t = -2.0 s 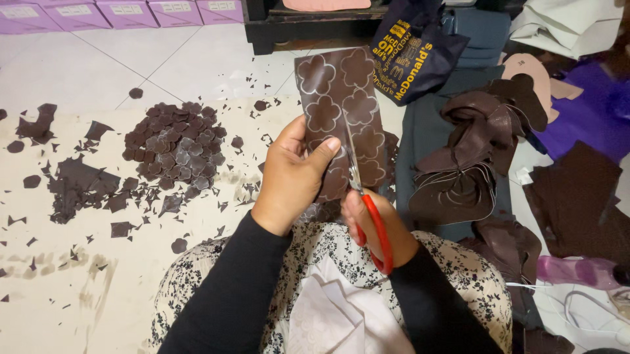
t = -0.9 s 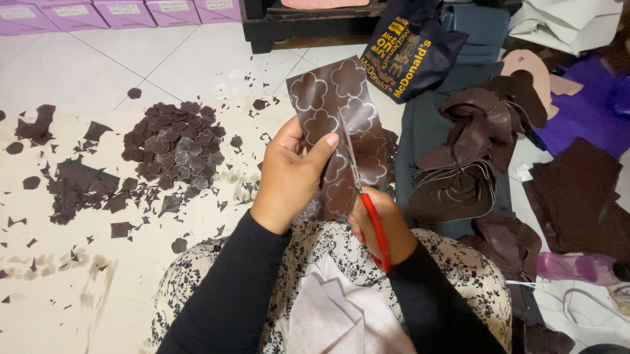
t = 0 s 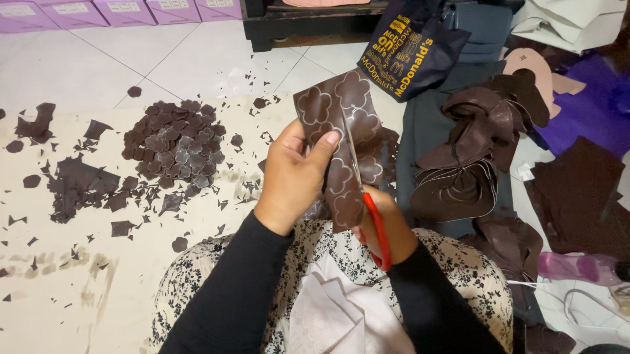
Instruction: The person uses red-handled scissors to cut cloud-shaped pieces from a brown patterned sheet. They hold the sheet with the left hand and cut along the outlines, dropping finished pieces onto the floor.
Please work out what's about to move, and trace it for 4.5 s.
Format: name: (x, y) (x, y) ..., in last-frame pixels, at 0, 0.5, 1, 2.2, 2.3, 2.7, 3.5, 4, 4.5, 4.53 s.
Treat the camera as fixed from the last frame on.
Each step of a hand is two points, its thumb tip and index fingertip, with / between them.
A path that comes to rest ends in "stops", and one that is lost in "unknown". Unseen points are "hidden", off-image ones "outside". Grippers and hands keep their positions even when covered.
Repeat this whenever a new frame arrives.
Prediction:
red-handled scissors: (363, 192) (361, 192) (365, 192) (360, 190) (362, 189) (365, 192) (364, 187) (354, 192) (452, 167) (449, 167)
narrow brown flower-patterned sheet: (340, 143) (336, 145) (343, 157) (341, 181) (345, 186) (347, 186) (353, 189) (337, 155) (334, 188) (334, 189)
left hand: (334, 136)/(336, 121) (332, 136)/(332, 116) (339, 138)/(344, 122) (338, 138)/(334, 134) (343, 144)/(336, 145) (344, 150)/(352, 148) (348, 161)/(349, 161) (309, 135)/(314, 138) (310, 170)/(303, 156) (309, 172)/(302, 161)
right hand: (354, 199)/(345, 210) (356, 196)/(348, 211) (343, 204)/(336, 205) (343, 199)/(333, 203) (348, 191)/(337, 203) (351, 200)/(338, 216) (342, 205)/(337, 206) (341, 213)/(347, 234) (424, 180)/(451, 199) (421, 180)/(447, 199)

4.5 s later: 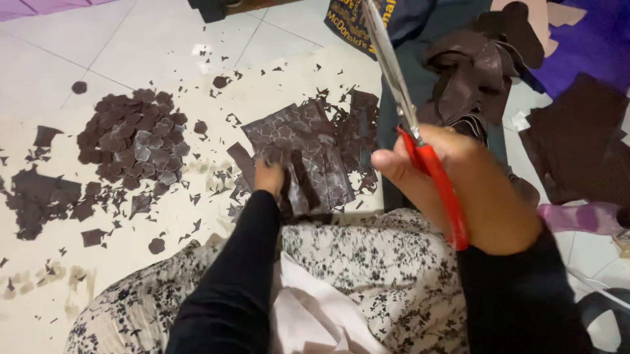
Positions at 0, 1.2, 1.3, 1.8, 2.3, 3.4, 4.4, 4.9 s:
red-handled scissors: (413, 138) (390, 168) (388, 167) (389, 167) (375, 150) (401, 48) (383, 80) (420, 65)
narrow brown flower-patterned sheet: (295, 175) (326, 147) (326, 147) (326, 147) hidden hidden hidden hidden
wide brown flower-patterned sheet: (293, 150) (293, 150) (293, 150) (286, 154) (291, 149) (295, 94) (256, 82) (299, 74)
small brown leather strip: (241, 160) (264, 157) (279, 156) hidden hidden hidden hidden hidden
left hand: (280, 153)/(272, 142) (266, 171)/(255, 158) (275, 169)/(269, 163) (254, 173)/(230, 172) (252, 142)/(249, 147) (249, 88)/(272, 98) (243, 102)/(253, 85) (288, 120)/(301, 107)
right hand: (380, 158)/(415, 176) (366, 186)/(392, 194) (361, 185)/(387, 193) (368, 186)/(392, 191) (355, 170)/(378, 183) (341, 71)/(340, 44) (342, 115)/(352, 107) (357, 86)/(366, 69)

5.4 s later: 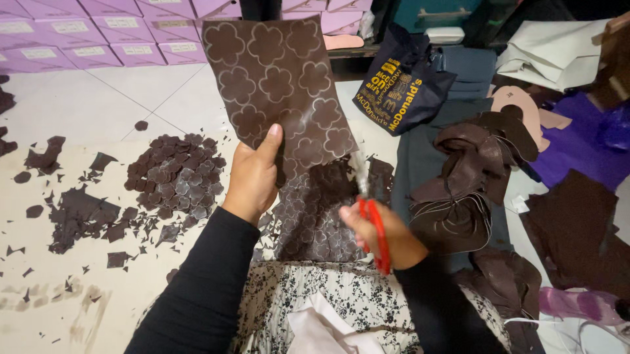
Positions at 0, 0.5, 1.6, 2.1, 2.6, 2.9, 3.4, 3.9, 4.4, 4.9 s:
red-handled scissors: (365, 202) (347, 203) (360, 200) (363, 202) (363, 205) (363, 199) (367, 201) (361, 203) (362, 203) (361, 198)
wide brown flower-patterned sheet: (279, 93) (268, 91) (289, 98) (288, 97) (284, 99) (298, 103) (300, 105) (301, 106) (318, 112) (324, 113)
left hand: (275, 131)/(279, 113) (269, 126)/(275, 106) (287, 131)/(295, 110) (286, 130)/(294, 106) (286, 129)/(292, 106) (302, 138)/(317, 133) (297, 139)/(307, 120) (309, 148)/(304, 122) (322, 161)/(319, 141) (331, 156)/(329, 146)
right hand: (344, 210)/(350, 220) (332, 220)/(337, 227) (354, 210)/(351, 225) (359, 211)/(360, 231) (354, 208)/(360, 234) (358, 206)/(356, 227) (360, 206)/(363, 229) (350, 212)/(361, 234) (353, 210)/(360, 231) (349, 208)/(355, 230)

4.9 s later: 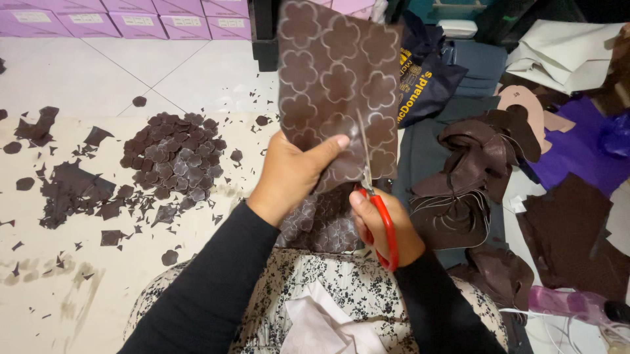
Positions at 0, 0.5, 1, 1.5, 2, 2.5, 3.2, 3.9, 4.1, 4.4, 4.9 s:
red-handled scissors: (369, 187) (372, 186) (379, 189) (373, 197) stops
wide brown flower-patterned sheet: (339, 96) (337, 98) (350, 112) (329, 130) (336, 152) (337, 155) (334, 156) (331, 148) (330, 148) (330, 149) (335, 158)
left hand: (343, 142)/(342, 132) (350, 142)/(345, 123) (357, 155)/(355, 136) (324, 134)/(325, 119) (338, 153)/(336, 152) (336, 154)/(333, 147) (340, 157)/(338, 144) (334, 146)/(336, 136) (334, 145)/(335, 133) (334, 145)/(336, 130) (341, 151)/(341, 144)
right hand: (356, 196)/(361, 219) (352, 193)/(364, 219) (359, 195)/(366, 218) (359, 217)/(355, 222) (362, 206)/(361, 230) (365, 215)/(366, 231) (366, 212)/(364, 228) (366, 221)/(360, 229) (365, 223)/(363, 234) (364, 225)/(376, 239) (361, 219)/(364, 232)

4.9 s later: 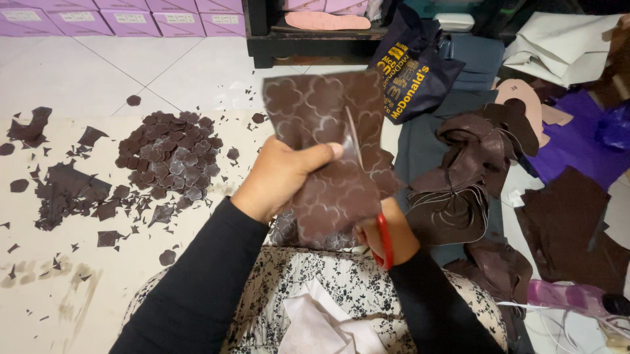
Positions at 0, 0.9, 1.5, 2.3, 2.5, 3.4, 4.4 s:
red-handled scissors: (373, 197) (370, 190) (373, 187) (360, 198) (364, 196) (347, 199) (357, 199)
wide brown flower-patterned sheet: (330, 154) (327, 164) (332, 176) (320, 169) (326, 165) (304, 190) (328, 206)
left hand: (336, 147)/(335, 140) (322, 134)/(325, 127) (330, 141)/(332, 138) (314, 139)/(303, 132) (316, 138)/(309, 151) (312, 131)/(317, 140) (321, 137)/(319, 147)
right hand: (358, 215)/(361, 229) (359, 204)/(345, 200) (363, 201)/(345, 192) (350, 209)/(361, 226) (355, 214)/(368, 222) (341, 214)/(339, 225) (342, 210)/(328, 207)

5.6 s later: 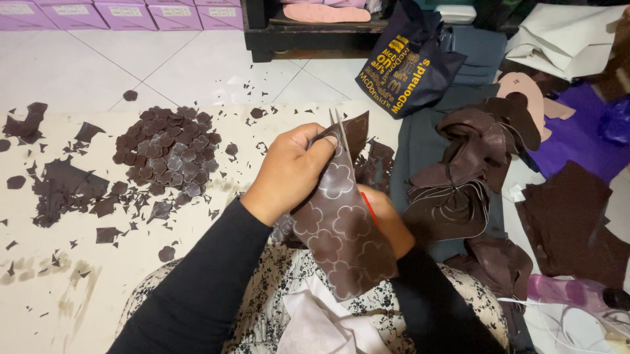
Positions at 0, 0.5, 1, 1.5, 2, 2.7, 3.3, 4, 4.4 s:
red-handled scissors: (359, 189) (362, 189) (360, 188) (358, 188) (356, 190) (352, 189) (355, 188) (417, 158) (407, 159)
wide brown flower-patterned sheet: (337, 211) (343, 213) (343, 213) (344, 216) (340, 218) (320, 218) (320, 229) (360, 167) (339, 125)
left hand: (332, 140)/(334, 154) (334, 141)/(340, 152) (333, 136)/(334, 153) (330, 136)/(337, 151) (330, 138)/(339, 146) (326, 135)/(337, 143) (332, 146)/(332, 162) (289, 118)/(312, 129) (326, 148)/(330, 127)
right hand: (346, 205)/(333, 198) (352, 209)/(337, 198) (354, 204)/(338, 196) (353, 204)/(339, 197) (351, 203)/(338, 202) (350, 204)/(344, 214) (344, 197)/(342, 213) (372, 169)/(368, 144) (383, 170)/(384, 179)

